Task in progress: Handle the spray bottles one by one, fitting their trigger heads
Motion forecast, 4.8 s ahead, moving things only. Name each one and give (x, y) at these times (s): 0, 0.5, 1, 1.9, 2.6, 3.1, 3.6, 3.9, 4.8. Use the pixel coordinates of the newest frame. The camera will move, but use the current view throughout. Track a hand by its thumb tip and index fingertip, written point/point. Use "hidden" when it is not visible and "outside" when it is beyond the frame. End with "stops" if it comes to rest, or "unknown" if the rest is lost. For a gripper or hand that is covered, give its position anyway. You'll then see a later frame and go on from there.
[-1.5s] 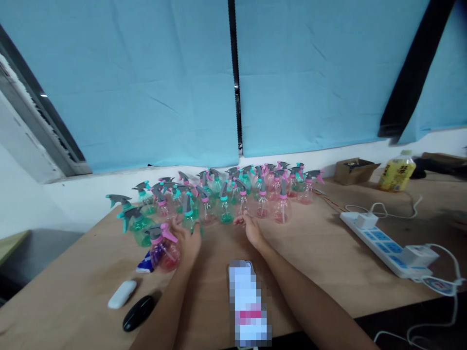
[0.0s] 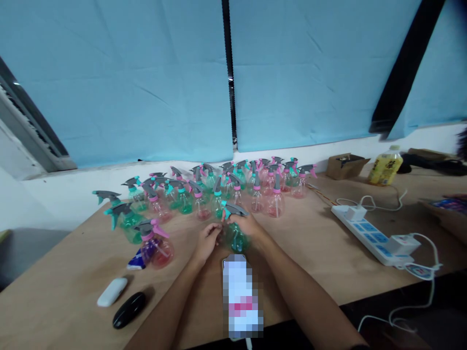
green spray bottle: (236, 233) (236, 232) (237, 232) (236, 231) (236, 226) (219, 220) (193, 228) (184, 225) (170, 222)
left hand: (222, 227)/(223, 229) (224, 229)/(225, 231) (225, 230)/(226, 232) (226, 230)/(227, 232) (225, 228)/(224, 228) (231, 235)/(231, 239) (227, 229)/(228, 231) (211, 222)/(213, 222) (206, 212)/(192, 204)
right hand: (230, 218)/(221, 217) (230, 220)/(222, 218) (231, 220)/(223, 219) (230, 219)/(220, 216) (232, 214)/(229, 209) (224, 221)/(222, 210) (225, 217)/(217, 230) (234, 211)/(218, 223) (234, 210)/(221, 219)

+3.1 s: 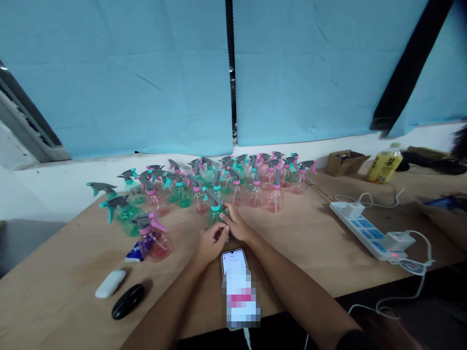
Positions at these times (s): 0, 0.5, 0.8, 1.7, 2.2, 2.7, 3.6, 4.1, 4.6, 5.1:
green spray bottle: (217, 214) (191, 222) (182, 219) (167, 215) stops
pink spray bottle: (200, 198) (200, 198) (200, 198) (200, 198) (200, 204) (212, 210) (234, 223) stops
left hand: (229, 229)/(229, 233) (225, 223)/(226, 225) (209, 216)/(210, 216) (204, 207)/(189, 198) (211, 211)/(193, 202) (221, 221)/(205, 207) (211, 212)/(220, 216) (222, 219)/(223, 222) stops
right hand: (222, 215)/(220, 205) (223, 212)/(215, 224) (232, 205)/(216, 218) (232, 205)/(219, 213) (233, 205)/(221, 210) (231, 206)/(223, 206) (226, 209)/(226, 203) (226, 215)/(218, 205) (224, 215)/(218, 210) (224, 215)/(220, 212)

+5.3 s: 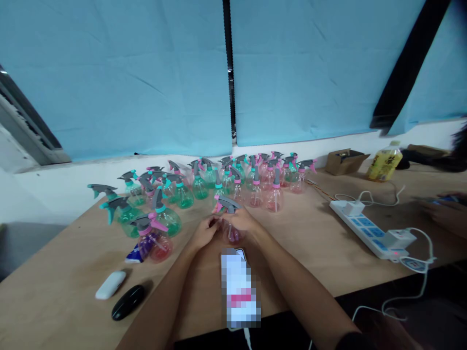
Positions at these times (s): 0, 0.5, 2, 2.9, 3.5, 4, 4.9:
pink spray bottle: (232, 226) (232, 227) (227, 218) (206, 206) (196, 201) stops
left hand: (222, 221)/(224, 222) (222, 221)/(224, 221) (201, 211)/(208, 212) (211, 216)/(217, 215) (209, 211)/(211, 206) (214, 209)/(212, 199) (226, 222)/(228, 217)
right hand: (221, 215)/(217, 210) (223, 217)/(218, 214) (224, 216)/(226, 204) (221, 223)/(215, 207) (228, 214)/(230, 200) (225, 213)/(228, 196) (231, 210)/(233, 196)

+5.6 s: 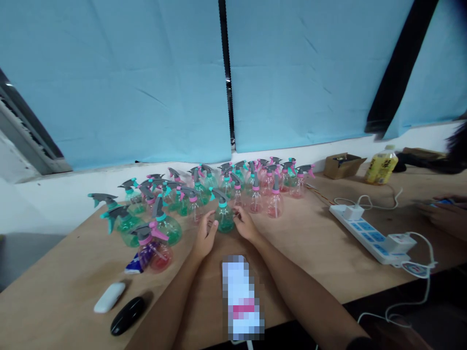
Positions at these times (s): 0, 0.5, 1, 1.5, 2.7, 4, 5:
green spray bottle: (225, 214) (230, 223) (235, 228) (235, 230) (235, 229) (234, 227) (223, 210)
left hand: (216, 221)/(215, 211) (219, 224)/(223, 217) (214, 222)/(221, 220) (225, 226)/(227, 230) (225, 227)/(227, 230) (224, 227)/(226, 229) (218, 222)/(219, 220)
right hand: (234, 217)/(230, 209) (225, 222)/(226, 212) (228, 219)/(226, 217) (228, 222)/(221, 217) (228, 219)/(222, 215) (226, 215)/(223, 207) (226, 221)/(229, 205)

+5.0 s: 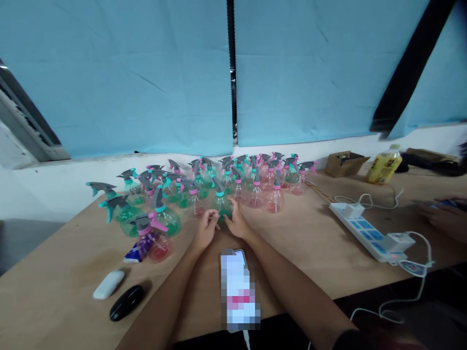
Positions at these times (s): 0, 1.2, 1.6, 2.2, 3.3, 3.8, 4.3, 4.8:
green spray bottle: (223, 204) (214, 197) stops
pink spray bottle: (239, 191) (238, 192) (236, 192) (235, 199) (235, 219) stops
left hand: (217, 215)/(218, 214) (216, 213)/(221, 209) (217, 214)/(221, 210) (216, 214)/(222, 213) (216, 214)/(223, 220) (219, 216)/(224, 222) (223, 221)/(226, 224) (221, 226)/(225, 224)
right hand: (224, 215)/(228, 199) (234, 198)/(242, 184) (234, 198)/(244, 185) (232, 207)/(241, 193) (229, 208)/(223, 202) (228, 212)/(223, 211) stops

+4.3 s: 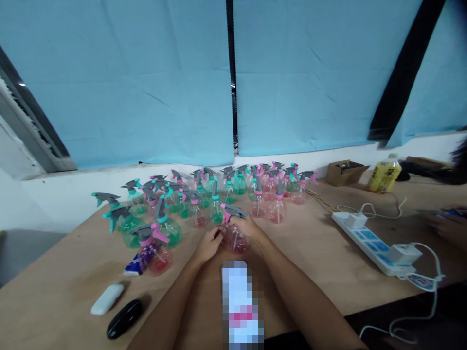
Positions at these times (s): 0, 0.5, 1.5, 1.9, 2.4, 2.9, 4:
pink spray bottle: (235, 232) (236, 231) (237, 232) (235, 229) (238, 215) (243, 208) (239, 202)
left hand: (226, 230)/(229, 234) (224, 236)/(228, 234) (225, 236)/(228, 234) (225, 236)/(229, 233) (226, 232)/(227, 225) stops
right hand: (231, 222)/(225, 220) (231, 221)/(226, 219) (231, 221)/(227, 220) (230, 219)/(226, 214) (235, 214)/(241, 201) (239, 209)/(247, 198) (250, 212)/(254, 198)

